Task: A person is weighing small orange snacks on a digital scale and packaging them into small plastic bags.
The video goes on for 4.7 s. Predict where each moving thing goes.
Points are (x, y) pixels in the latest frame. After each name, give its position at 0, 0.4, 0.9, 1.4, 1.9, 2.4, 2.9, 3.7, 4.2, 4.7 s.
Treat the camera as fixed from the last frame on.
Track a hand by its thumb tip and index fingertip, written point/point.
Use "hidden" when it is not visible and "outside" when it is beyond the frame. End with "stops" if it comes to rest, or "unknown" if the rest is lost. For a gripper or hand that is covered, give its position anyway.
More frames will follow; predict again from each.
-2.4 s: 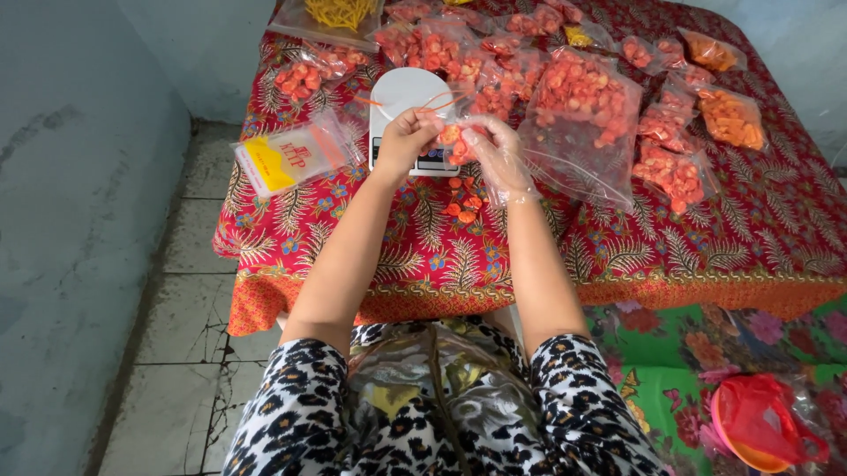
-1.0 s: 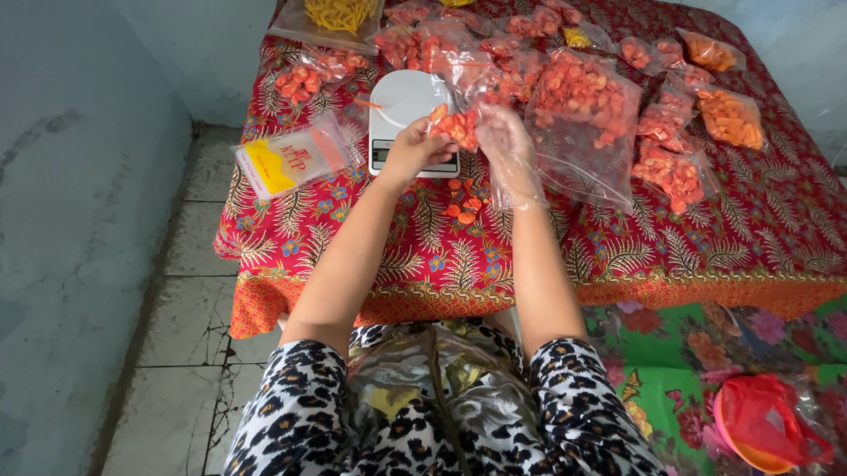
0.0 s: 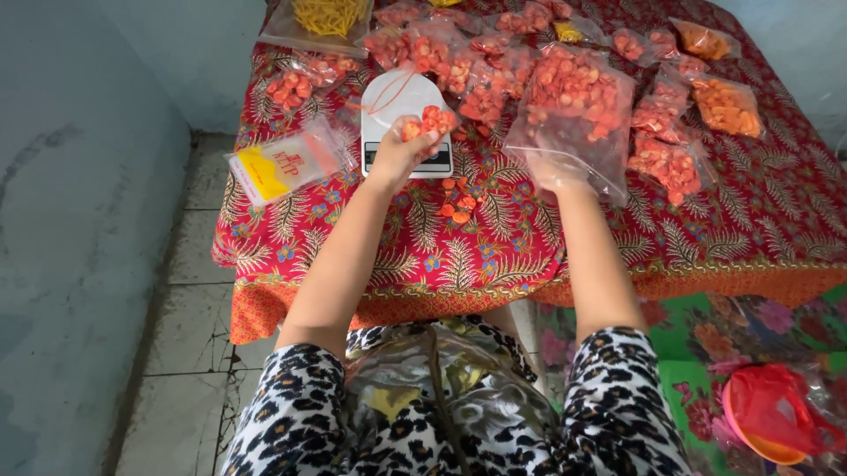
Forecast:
small clear zip bag of orange snacks: (418, 116) (418, 113) (425, 122) (428, 125) (431, 129) (440, 139) (446, 143) (465, 157) stops
pinch of orange snack pieces: hidden hidden hidden hidden hidden (548, 134) (544, 157) (518, 138) (482, 136) hidden
left hand: (436, 131)/(424, 120) (432, 130)/(426, 119) (438, 141)/(431, 123) (440, 144)/(435, 127) (442, 144)/(436, 134) (446, 151)/(445, 143) (453, 156)/(451, 148) (460, 176)/(460, 164) stops
right hand: (518, 149)/(528, 140) (527, 123)/(539, 118) (524, 128)/(531, 121) (524, 130)/(525, 121) (525, 133)/(531, 127) (537, 135)/(545, 127) (552, 148)/(545, 142) (512, 139)/(513, 125) (484, 143)/(492, 132) (513, 125)/(510, 121)

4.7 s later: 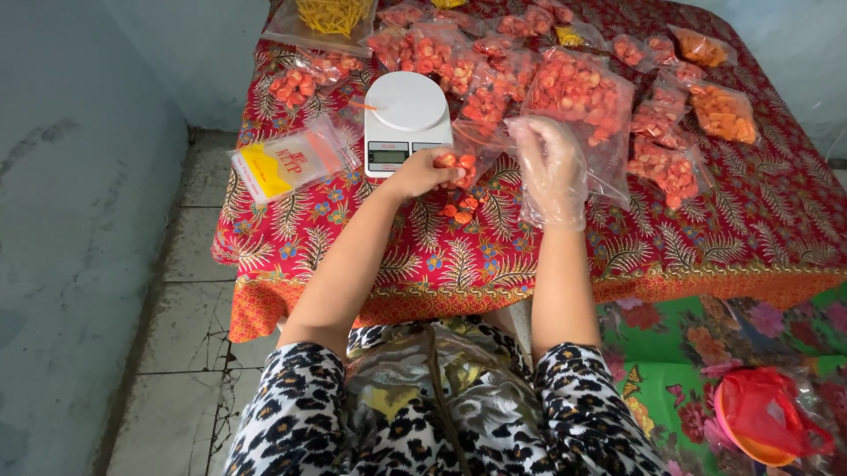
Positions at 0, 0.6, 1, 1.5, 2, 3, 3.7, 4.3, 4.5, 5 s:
small clear zip bag of orange snacks: (467, 157) (423, 122) (422, 122) (423, 123) (423, 124) (426, 127) (428, 127) (437, 134) (436, 136) (441, 140)
left hand: (462, 174)/(462, 161) (445, 143)/(432, 122) (438, 141)/(424, 125) (439, 144)/(427, 130) (441, 146)/(427, 130) (441, 149)/(424, 126) (441, 151)/(430, 129) (447, 158)/(441, 136) (447, 160)/(442, 138) (463, 162)/(458, 145)
right hand: (518, 126)/(515, 123) (543, 205)/(536, 174) (538, 143)/(548, 125) (527, 136)/(532, 139) (526, 143)/(522, 139) (533, 131)/(539, 129) (528, 146)/(532, 142) (524, 142)/(524, 146) (530, 143)/(528, 150) (534, 156)/(536, 144)

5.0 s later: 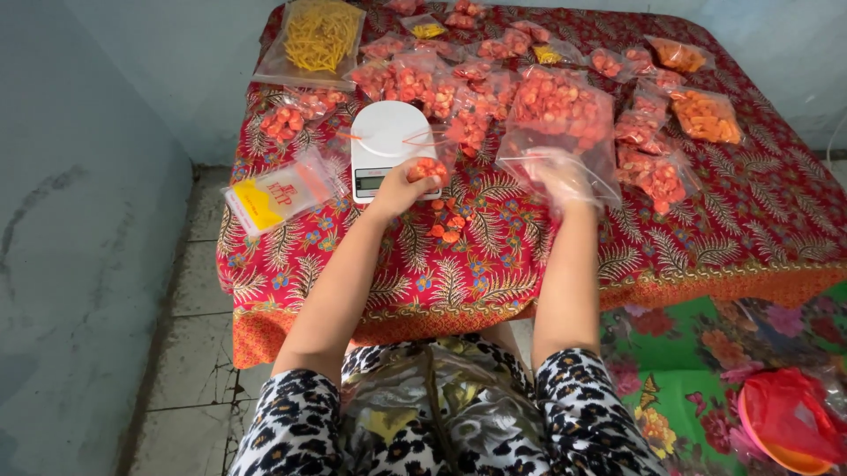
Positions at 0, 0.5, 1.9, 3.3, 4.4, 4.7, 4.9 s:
small clear zip bag of orange snacks: (429, 161) (447, 175) (449, 176) (433, 159) (425, 156) (423, 147) (417, 144)
pinch of orange snack pieces: (532, 159) (534, 157) (471, 149) hidden hidden hidden hidden
left hand: (452, 181)/(446, 165) (451, 193)/(449, 178) (452, 197)/(449, 185) (442, 176)/(439, 166) (439, 174)/(433, 163) (436, 167)/(431, 155) (426, 164)/(422, 149)
right hand: (521, 170)/(523, 159) (532, 158)/(534, 145) (467, 154)/(468, 142) (520, 166)/(533, 149) (513, 163)/(511, 161) (515, 171)/(518, 165) (500, 186)/(502, 174)

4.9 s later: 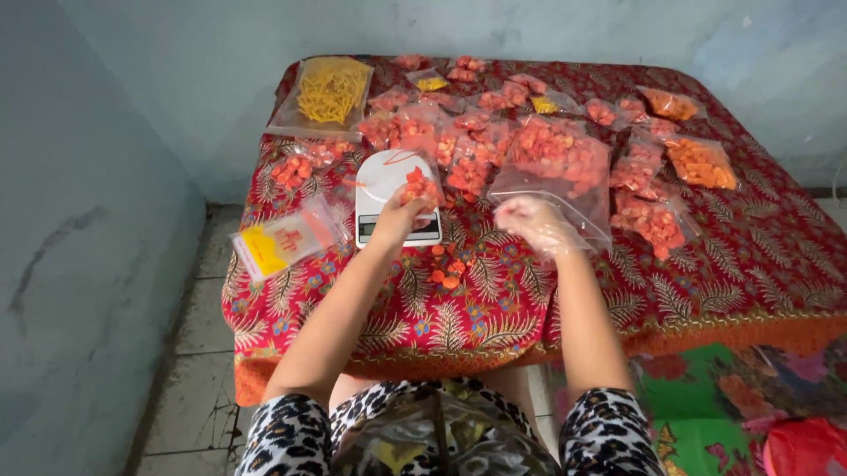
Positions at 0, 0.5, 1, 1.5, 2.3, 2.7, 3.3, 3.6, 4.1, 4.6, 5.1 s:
small clear zip bag of orange snacks: (417, 180) (386, 196) (385, 214) (381, 221) (368, 210) (369, 180) (392, 180) (398, 186) (389, 170) stops
large clear zip bag of orange snacks: (553, 178) (511, 149) (511, 149) (511, 149) (511, 149) (511, 149) (511, 149) (511, 149) (511, 149) (525, 163) (541, 163)
round orange snack piece: (503, 218) (448, 255) hidden hidden (433, 238) (431, 216) (396, 145) (387, 148) (375, 153) stops
left hand: (426, 199)/(422, 185) (395, 207)/(393, 196) (399, 226)/(394, 215) (400, 229)/(393, 218) (392, 224)/(363, 206) (376, 190)/(371, 182) (401, 195)/(402, 187) (407, 198)/(409, 188) (399, 183)/(395, 166) stops
right hand: (495, 218)/(497, 208) (445, 257)/(437, 238) (447, 273)/(442, 258) (445, 272)/(439, 264) (433, 240)/(429, 232) (429, 218)/(432, 207) (396, 147)/(398, 137) (384, 154)/(390, 148) (440, 180)/(433, 174) (506, 210)/(522, 200) (541, 173)/(575, 170)

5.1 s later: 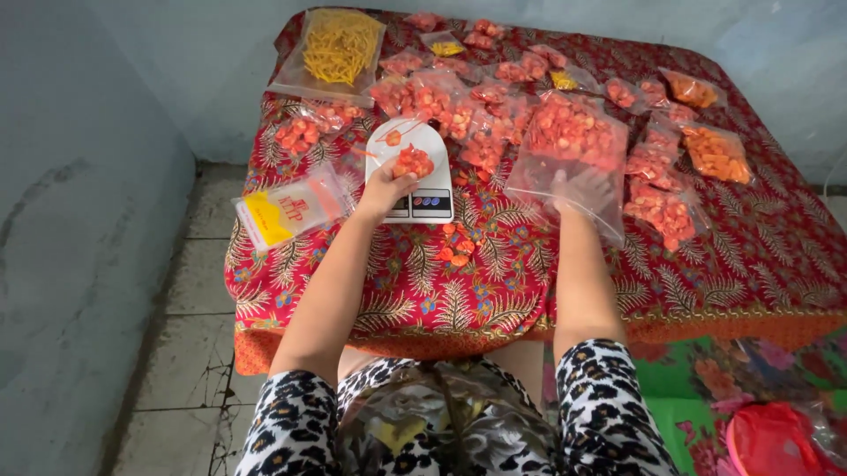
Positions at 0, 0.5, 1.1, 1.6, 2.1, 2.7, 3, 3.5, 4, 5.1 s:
small clear zip bag of orange snacks: (406, 156) (412, 159) (414, 160) (419, 163) (420, 167) (413, 158) (413, 159) (422, 165) (426, 172) (427, 171)
round orange snack piece: (393, 138) (399, 139) (400, 141) (406, 145) (411, 150) hidden hidden hidden hidden hidden
pinch of orange snack pieces: hidden hidden hidden (525, 178) (526, 178) (526, 180) (532, 179) (559, 213) (531, 225) (453, 141)
left hand: (415, 175)/(408, 154) (418, 178)/(414, 156) (419, 179)/(416, 159) (428, 182)/(426, 160) (426, 185)/(428, 162) (422, 175)/(417, 151) (418, 176)/(413, 154) (426, 182)/(427, 160) (434, 190)/(436, 168) (430, 191)/(436, 169)
right hand: (562, 169)/(597, 167) (525, 172)/(528, 153) (529, 174)/(524, 164) (522, 175)/(521, 171) (524, 178)/(525, 180) (521, 177)/(520, 182) (523, 174)/(525, 177) (558, 191)/(548, 196) (521, 198)/(517, 190) (448, 152)/(440, 128)

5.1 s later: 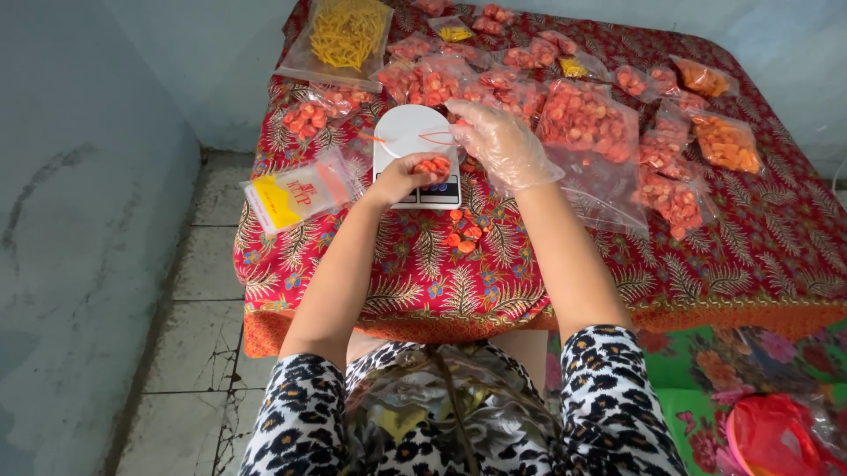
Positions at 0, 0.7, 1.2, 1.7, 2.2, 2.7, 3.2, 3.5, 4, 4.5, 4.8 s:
small clear zip bag of orange snacks: (434, 159) (435, 156) (437, 156) (435, 156) (423, 142) (412, 138) (415, 141) stops
large clear zip bag of orange snacks: (588, 152) (588, 152) (588, 152) (588, 152) (588, 152) (588, 152) (589, 151) (577, 147) (573, 143) stops
pinch of orange snack pieces: (462, 127) (480, 114) (479, 109) (462, 113) hidden hidden hidden hidden hidden hidden hidden
left hand: (437, 179)/(443, 157) (432, 177)/(442, 157) (433, 178)/(442, 158) (431, 178)/(442, 157) (432, 164)/(435, 134) (424, 154)/(420, 141) (432, 157)/(428, 141) stops
right hand: (456, 138)/(449, 114) (480, 86)/(471, 77) (473, 104)/(475, 78) (441, 122)/(444, 120) (463, 103)/(452, 96) (524, 210)/(524, 208) (558, 197)/(561, 200) (547, 182)/(545, 186) (516, 150)/(523, 148) stops

